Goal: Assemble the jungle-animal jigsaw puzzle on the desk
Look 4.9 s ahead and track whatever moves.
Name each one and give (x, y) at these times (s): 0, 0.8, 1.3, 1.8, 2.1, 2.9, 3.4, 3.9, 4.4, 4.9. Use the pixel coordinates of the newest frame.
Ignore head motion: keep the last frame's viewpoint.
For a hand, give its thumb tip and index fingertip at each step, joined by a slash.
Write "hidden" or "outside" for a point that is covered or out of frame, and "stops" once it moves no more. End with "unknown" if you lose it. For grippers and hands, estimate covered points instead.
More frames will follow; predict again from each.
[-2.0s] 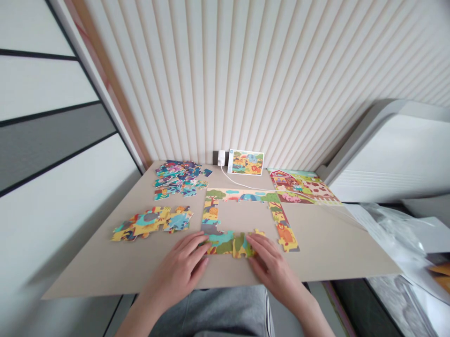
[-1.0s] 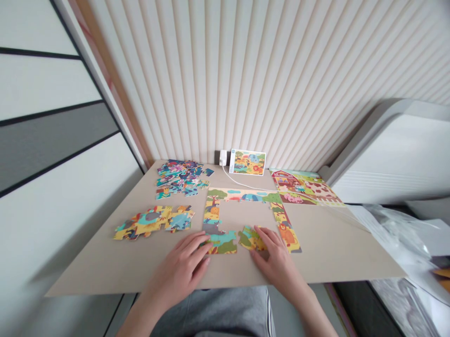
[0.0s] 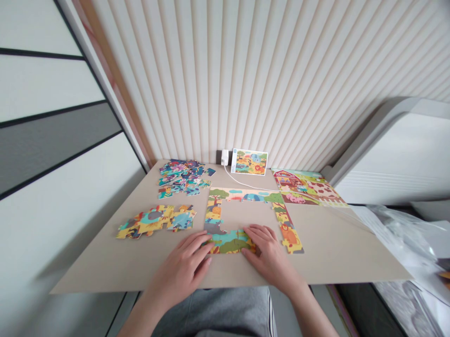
yellow edge puzzle piece: (255, 244) (265, 239) (275, 238) (264, 241) (261, 241) stops
left hand: (207, 257)/(217, 245) (204, 252)/(211, 239) (204, 250)/(210, 238) (204, 251)/(210, 237) (204, 250)/(210, 237) (203, 249)/(208, 237) (207, 260)/(218, 249) (207, 259)/(216, 252) (202, 253)/(211, 247) (203, 253)/(211, 248)
right hand: (246, 248)/(241, 228) (270, 249)/(265, 225) (277, 245)/(275, 222) (270, 249)/(264, 227) (268, 250)/(260, 233) (271, 248)/(264, 236) (295, 243)/(289, 236) (268, 258)/(261, 252) (275, 254)/(269, 248) (275, 254)/(270, 248)

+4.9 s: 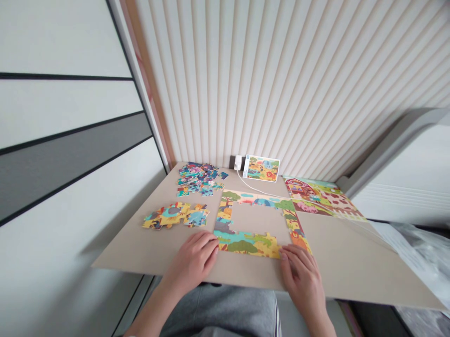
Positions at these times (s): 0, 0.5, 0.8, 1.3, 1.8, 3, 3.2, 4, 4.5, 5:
teal, gray and yellow puzzle piece: (171, 215) (171, 215) (171, 215) (172, 215) (172, 215) (170, 219) (173, 234) (191, 250) (191, 244) (191, 244)
yellow and blue-gray puzzle pieces: (152, 221) (152, 221) (152, 221) (152, 221) (152, 221) (152, 221) (152, 221) (152, 221) (152, 226) (152, 231)
left hand: (215, 249)/(222, 246) (210, 247)/(218, 241) (173, 226)/(173, 209) (172, 227)/(169, 210) (173, 227)/(169, 211) (168, 231)/(166, 213) (170, 247)/(171, 226) (185, 266)/(190, 253) (160, 241)/(162, 223) (157, 236)/(152, 220)
right hand: (284, 259)/(279, 253) (283, 259)/(280, 253) (284, 260)/(280, 254) (285, 260)/(280, 254) (282, 264)/(278, 263) (279, 263)/(275, 261) (279, 264)/(276, 260) stops

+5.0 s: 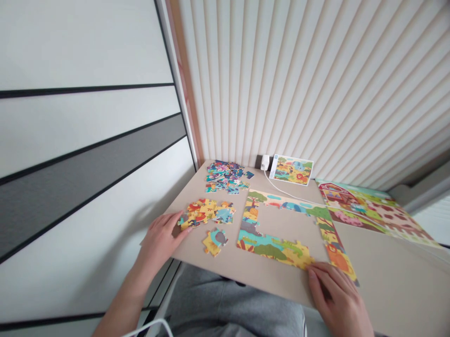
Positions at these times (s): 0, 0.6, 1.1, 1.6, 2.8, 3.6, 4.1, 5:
yellow and blue-gray puzzle pieces: (185, 222) (205, 242) (217, 242) stops
orange and yellow edge puzzle piece with red leaves: hidden hidden hidden hidden (229, 232) (337, 260) (322, 260) (319, 258)
yellow and red puzzle pieces: (204, 210) (204, 210) (203, 210) (191, 216) (197, 216) stops
left hand: (189, 226)/(185, 212) (201, 248)/(201, 229) (202, 222)/(203, 212) (184, 225)/(185, 210) (219, 249)/(216, 252) (282, 280)/(293, 269) (283, 279)/(290, 271) (283, 280)/(288, 270)
right hand: (310, 280)/(309, 273) (309, 279)/(308, 272) (309, 279)/(309, 272) (310, 280)/(309, 273) (296, 275)/(289, 260) (345, 267)/(345, 245) (331, 270)/(325, 244) (320, 269)/(318, 256)

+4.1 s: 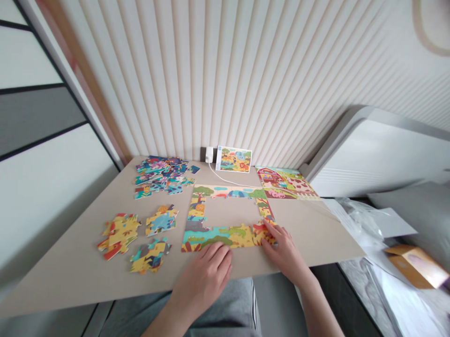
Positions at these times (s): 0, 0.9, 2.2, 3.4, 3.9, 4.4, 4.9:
left hand: (230, 264)/(235, 255) (230, 265)/(234, 254) (271, 268)/(269, 243) (211, 235)/(206, 217) (204, 216)/(202, 200) (201, 210)/(203, 199) (165, 230)/(171, 215)
right hand: (266, 239)/(262, 220) (259, 242)/(258, 231) (276, 241)/(272, 229) (266, 226)/(263, 212) (262, 212)/(259, 202) (258, 212)/(256, 201) (278, 213)/(272, 210)

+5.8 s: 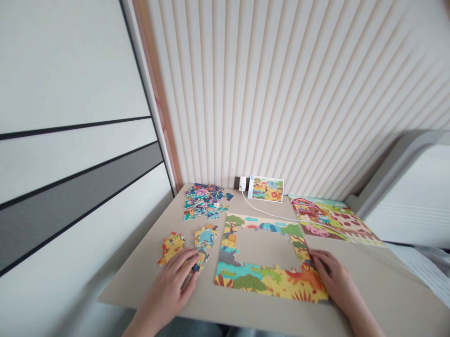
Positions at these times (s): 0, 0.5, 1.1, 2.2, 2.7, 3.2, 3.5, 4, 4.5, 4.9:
yellow and red puzzle pieces: (172, 248) (172, 248) (172, 248) (176, 253) (180, 275) stops
orange giraffe puzzle piece: hidden hidden (210, 228) (210, 228) (210, 228) (210, 228) (210, 228) (210, 231) (207, 226) (218, 213)
left hand: (193, 273)/(202, 256) (193, 271)/(201, 260) (193, 272)/(201, 263) (181, 257)/(184, 239) (180, 259)/(186, 250) (189, 249)/(195, 237) (208, 247)/(213, 234) (215, 235)/(214, 227) (211, 223)/(211, 221) (212, 213)/(209, 212)
right hand: (316, 260)/(308, 255) (315, 261)/(308, 256) (315, 262)/(308, 256) (316, 263)/(311, 256) (316, 264)/(311, 256) (316, 264)/(310, 256) (315, 263)/(309, 255) (315, 263)/(309, 256) (315, 262)/(308, 256) (318, 253)/(314, 247)

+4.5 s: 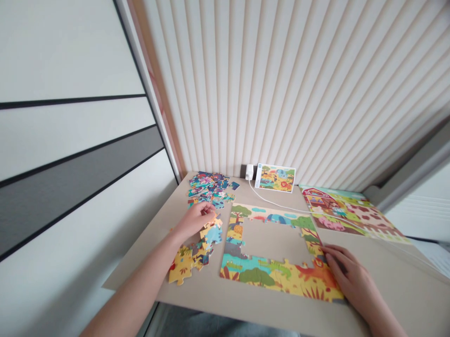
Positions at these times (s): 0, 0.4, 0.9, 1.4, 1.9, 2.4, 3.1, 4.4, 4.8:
orange giraffe puzzle piece: (211, 216) (222, 204) (244, 229) (252, 227) stops
left hand: (216, 213)/(215, 211) (216, 203)/(214, 202) (242, 235)/(236, 233) (232, 233)/(238, 227) (232, 234)/(243, 227) (233, 233)/(242, 226) (233, 234)/(242, 227) (175, 246)/(178, 237) (175, 246)/(175, 238)
right hand: (328, 257)/(320, 250) (334, 250)/(328, 242) (252, 226)/(248, 231) (256, 223)/(258, 231) (257, 223)/(260, 230) (258, 223)/(259, 222) (264, 226)/(263, 233) (268, 225)/(268, 230) (269, 225)/(269, 230)

